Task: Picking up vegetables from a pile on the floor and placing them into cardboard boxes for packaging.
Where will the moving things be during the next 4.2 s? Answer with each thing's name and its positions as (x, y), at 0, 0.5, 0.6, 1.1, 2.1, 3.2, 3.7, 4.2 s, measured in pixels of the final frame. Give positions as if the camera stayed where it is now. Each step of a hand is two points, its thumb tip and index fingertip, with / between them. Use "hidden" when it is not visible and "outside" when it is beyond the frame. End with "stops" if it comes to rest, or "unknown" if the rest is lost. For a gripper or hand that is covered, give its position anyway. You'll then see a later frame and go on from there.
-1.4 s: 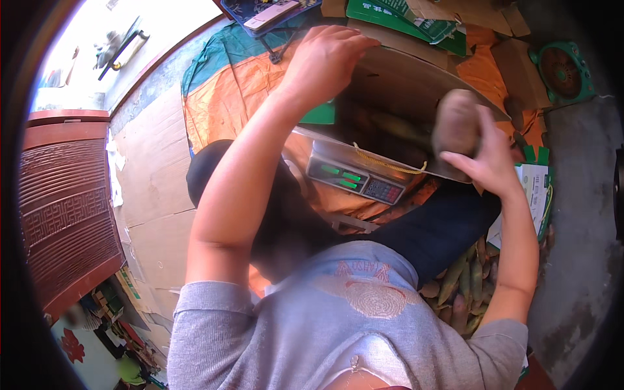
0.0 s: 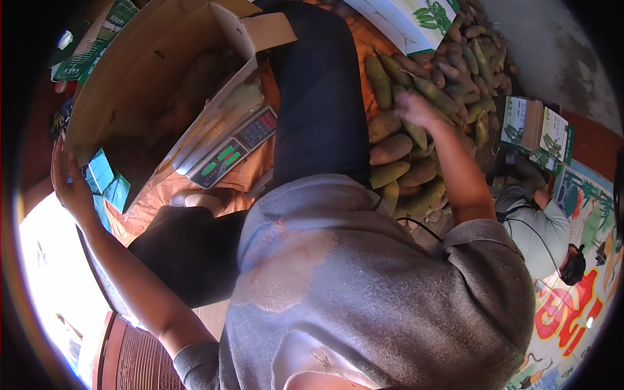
reddish-brown sweet potato: (417, 173) (383, 155) (383, 154) (397, 131) (123, 166) hidden hidden hidden
open cardboard box with green flaps: (171, 102) (167, 100) (166, 99) (155, 105) (165, 117) stops
right hand: (395, 111)/(394, 96) (403, 160)/(383, 139) (403, 159)/(383, 139) (415, 136)/(406, 117) (162, 145)/(154, 115) (402, 104)/(405, 99) (409, 130)/(420, 114) (404, 119)/(415, 106)

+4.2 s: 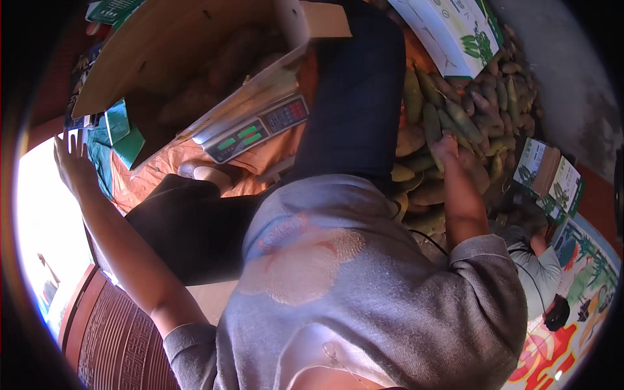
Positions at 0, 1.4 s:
open cardboard box with green flaps: (205, 73) (188, 58)
left hand: (60, 138)/(59, 136) (111, 90)/(112, 92)
right hand: (432, 139)/(445, 130) (281, 59)/(276, 57)

